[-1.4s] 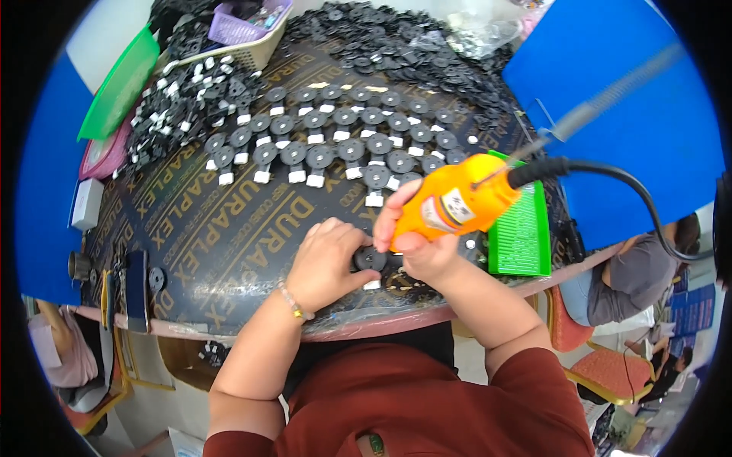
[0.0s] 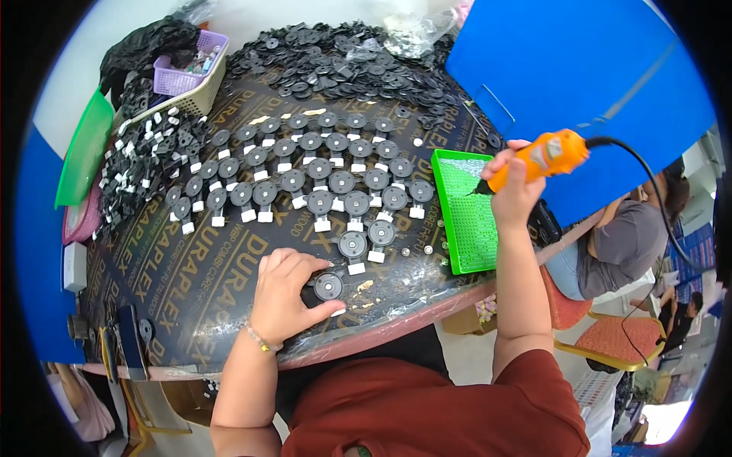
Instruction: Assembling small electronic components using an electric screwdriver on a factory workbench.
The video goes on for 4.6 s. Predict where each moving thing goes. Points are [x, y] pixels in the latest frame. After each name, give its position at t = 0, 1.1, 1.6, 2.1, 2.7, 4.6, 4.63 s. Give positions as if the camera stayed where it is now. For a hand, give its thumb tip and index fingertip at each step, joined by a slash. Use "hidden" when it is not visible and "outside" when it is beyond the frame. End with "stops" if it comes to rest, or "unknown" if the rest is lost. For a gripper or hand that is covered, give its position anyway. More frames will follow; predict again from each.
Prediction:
orange electric screwdriver: [538, 160] [416, 239] [398, 238] [393, 256] [442, 225] [390, 241] [386, 245]
left hand: [338, 305]/[323, 270] [331, 286]/[324, 279] [339, 305]/[334, 272] [338, 304]/[333, 274] [338, 307]/[332, 278] [349, 307]/[334, 282] [349, 307]/[333, 283]
right hand: [515, 154]/[511, 146] [406, 282]/[360, 225] [373, 290]/[341, 239] [371, 315]/[337, 258] [404, 270]/[380, 214] [341, 301]/[331, 249] [338, 304]/[330, 251]

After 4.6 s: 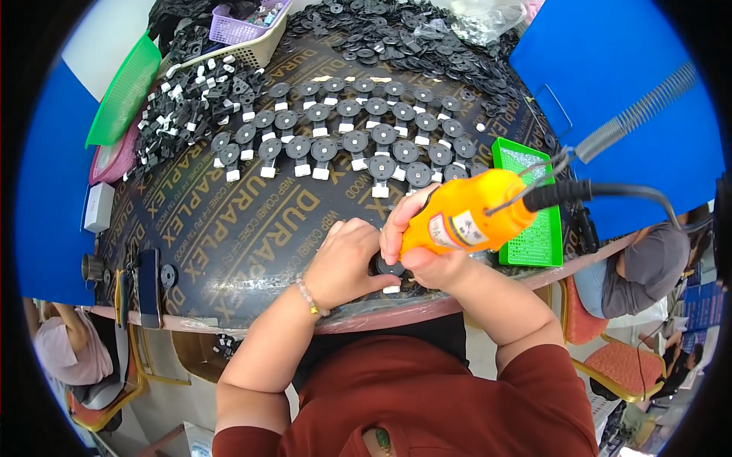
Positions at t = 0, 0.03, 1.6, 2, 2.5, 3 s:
orange electric screwdriver: [467, 216] [462, 220] [584, 143] [571, 145] [587, 156] [500, 206]
black disc component with white tab: [229, 155] [229, 155] [255, 220] [386, 257] stops
left hand: [394, 281]/[383, 253] [394, 281]/[383, 254] [261, 231]/[252, 203] [380, 274]/[379, 246] [377, 275]/[371, 243] [383, 274]/[377, 243]
right hand: [409, 269]/[400, 215] [406, 272]/[399, 217] [564, 136]/[565, 132] [547, 143]/[551, 137] [564, 149]/[565, 141] [444, 252]/[424, 193]

